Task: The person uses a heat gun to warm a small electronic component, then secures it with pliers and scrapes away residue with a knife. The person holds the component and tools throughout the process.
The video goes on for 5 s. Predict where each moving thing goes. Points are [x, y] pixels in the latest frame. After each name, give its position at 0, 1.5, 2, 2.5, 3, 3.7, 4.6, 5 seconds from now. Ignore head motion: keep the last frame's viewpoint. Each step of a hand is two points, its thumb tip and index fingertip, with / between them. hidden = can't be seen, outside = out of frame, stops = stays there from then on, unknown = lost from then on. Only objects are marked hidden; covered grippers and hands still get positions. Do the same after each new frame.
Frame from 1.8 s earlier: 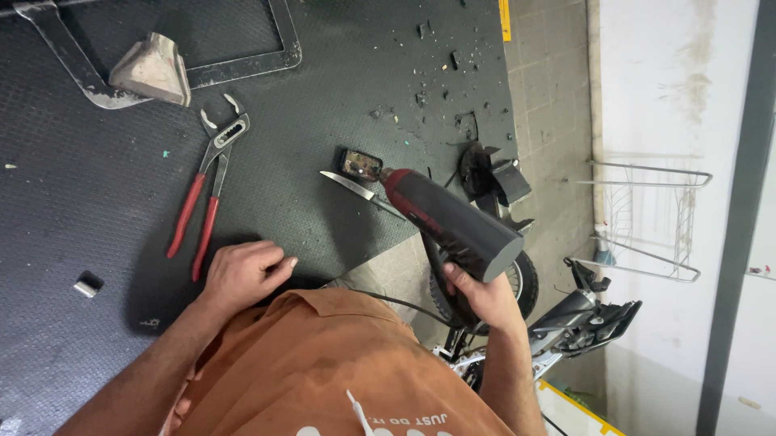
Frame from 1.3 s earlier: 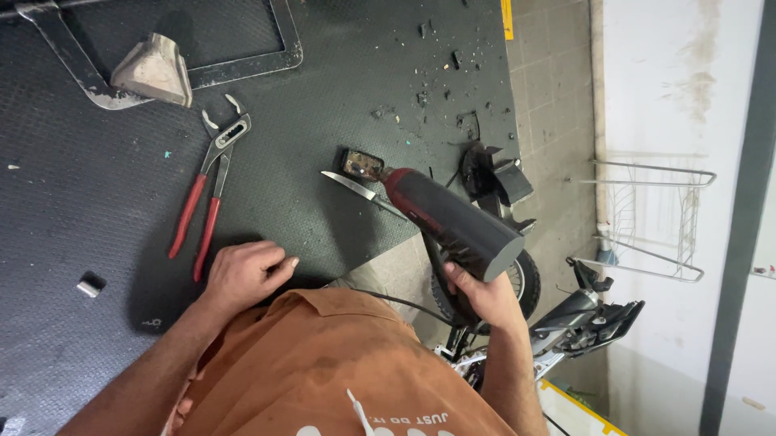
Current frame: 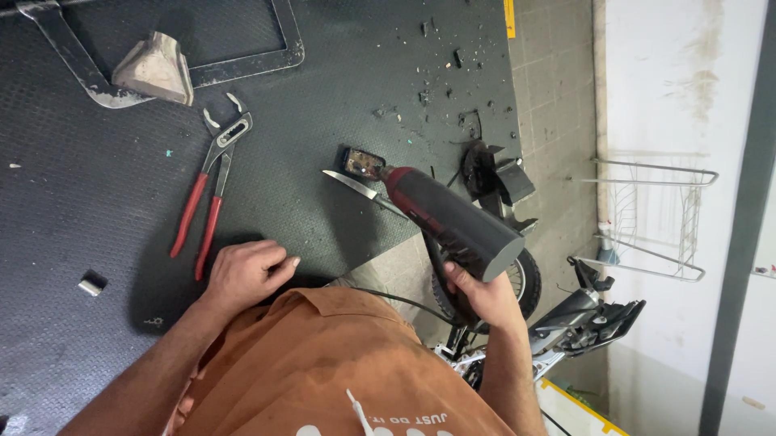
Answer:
red and black heat gun: [452, 220] [455, 224] [454, 224] [450, 232] [402, 257] [389, 258] stops
right hand: [446, 266]/[451, 264] [448, 268]/[451, 262] [448, 269]/[450, 264] [444, 279]/[447, 272] [406, 294]/[418, 272] [401, 291]/[413, 264] stops

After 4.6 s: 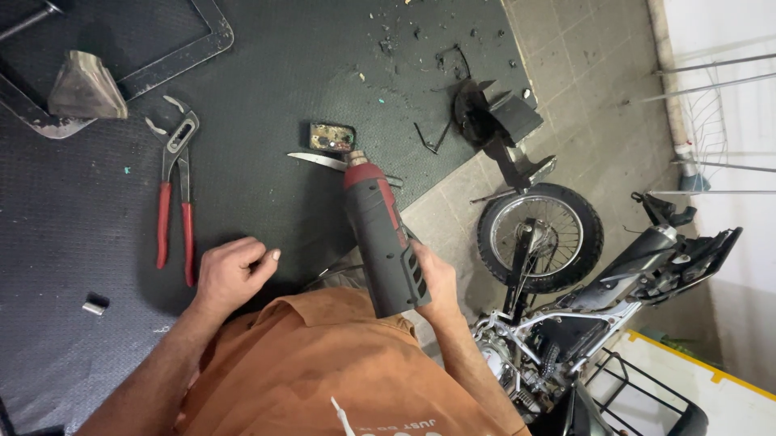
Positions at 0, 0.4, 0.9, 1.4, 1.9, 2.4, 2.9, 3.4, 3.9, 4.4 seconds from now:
red and black heat gun: [382, 239] [383, 239] [384, 238] [383, 237] [383, 237] [386, 238] [385, 237] [391, 239] [398, 241] [388, 238]
right hand: [400, 271]/[409, 242] [399, 272]/[409, 242] [398, 271]/[410, 240] [399, 269]/[409, 239] [397, 269]/[408, 238] [399, 270]/[411, 239] [398, 270]/[410, 238] [401, 273]/[413, 241] [416, 305]/[400, 282] [416, 301]/[401, 282]

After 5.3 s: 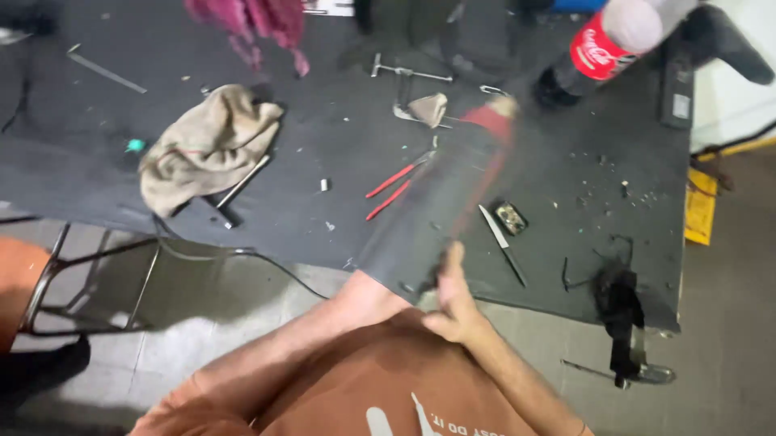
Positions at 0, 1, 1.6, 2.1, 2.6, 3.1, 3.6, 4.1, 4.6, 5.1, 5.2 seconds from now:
red and black heat gun: [434, 200] [268, 199] [348, 158] stops
red-handled pliers: [406, 177] [406, 177] [401, 196] [349, 181] [401, 214] [415, 221] [411, 224] [414, 232] [428, 240] stops
black-handled knife: [503, 243] [503, 243] [546, 276] [568, 311] [554, 306] [546, 303] [540, 302] [560, 281] [607, 248] [598, 241] [599, 241]
left hand: [427, 290]/[432, 261] [224, 254]/[223, 225] [417, 232]/[410, 205] [390, 206]/[385, 192] [427, 220]/[423, 212] [438, 213]/[432, 205] [440, 214]/[434, 217] [452, 217]/[442, 238] [466, 218]/[461, 244] stops
right hand: [447, 315]/[453, 267] [497, 292]/[500, 284] [524, 319]/[537, 317] [521, 338]/[530, 340] [511, 338]/[518, 343] [504, 342]/[512, 346] [499, 340]/[505, 345] [522, 331]/[529, 323] [553, 304]/[563, 291] [540, 293]/[549, 278] [541, 293]/[551, 277]

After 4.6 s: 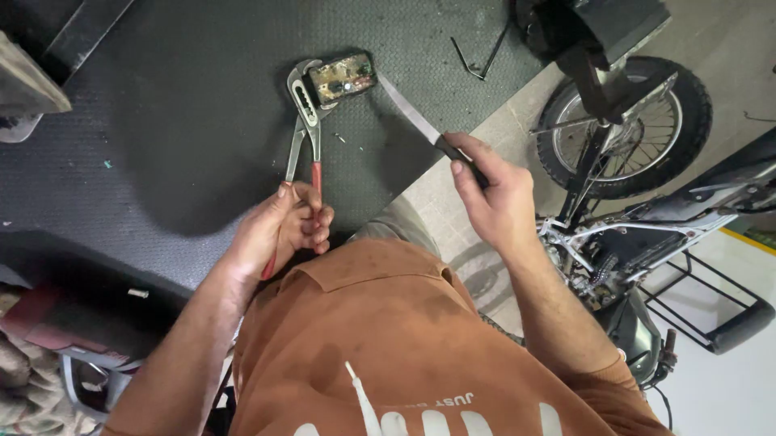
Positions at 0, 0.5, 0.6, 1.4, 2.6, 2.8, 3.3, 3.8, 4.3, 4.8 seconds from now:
red-handled pliers: [306, 143] [304, 143] [304, 144] [302, 146] [290, 150] [280, 154] [263, 183] stops
black-handled knife: [434, 137] [415, 134] [416, 135] [412, 136] [457, 95] [513, 82] [437, 87] [439, 77] [406, 96] [443, 73]
small circuit board module in black case: [342, 78] [339, 80] [339, 82] [335, 83] [324, 85] [323, 92] [304, 122] stops
left hand: [280, 184]/[313, 205] [280, 185]/[311, 207] [280, 185]/[311, 207] [276, 184]/[307, 209] [257, 189]/[293, 214] [245, 192]/[281, 218] [234, 219]/[268, 243] stops
right hand: [456, 164]/[452, 136] [433, 167]/[425, 138] [433, 165]/[426, 137] [439, 154]/[421, 139] [495, 132]/[490, 112] [541, 121]/[549, 115] [498, 68]/[468, 69] [451, 62]/[433, 68] [432, 73]/[402, 90] [459, 58]/[439, 65]

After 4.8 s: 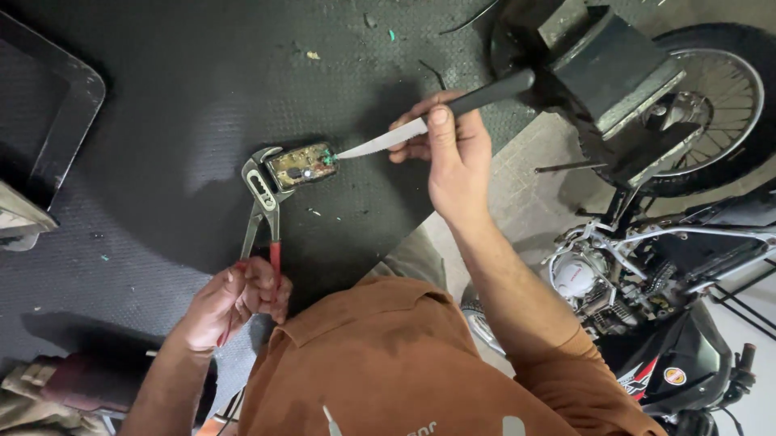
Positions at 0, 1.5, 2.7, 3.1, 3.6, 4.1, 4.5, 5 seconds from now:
red-handled pliers: [263, 223] [271, 229] [292, 218] [296, 216] [290, 215] [285, 211] stops
black-handled knife: [427, 122] [419, 121] [398, 130] [387, 169] [412, 155] [387, 189] [399, 160] [378, 104]
small circuit board module in black case: [302, 165] [313, 170] [334, 166] [336, 163] [331, 162] [327, 156] stops
left hand: [230, 268]/[265, 289] [233, 270]/[271, 292] [272, 262]/[295, 278] [272, 259]/[298, 274] [269, 258]/[296, 276] [260, 253]/[287, 273] [257, 254]/[285, 273] [254, 254]/[284, 269]
right hand: [442, 109]/[424, 111] [396, 128]/[408, 119] [371, 142]/[382, 127] [360, 171]/[366, 152] [390, 157]/[400, 146] [371, 176]/[384, 174] [372, 158]/[383, 148] [342, 120]/[350, 105]

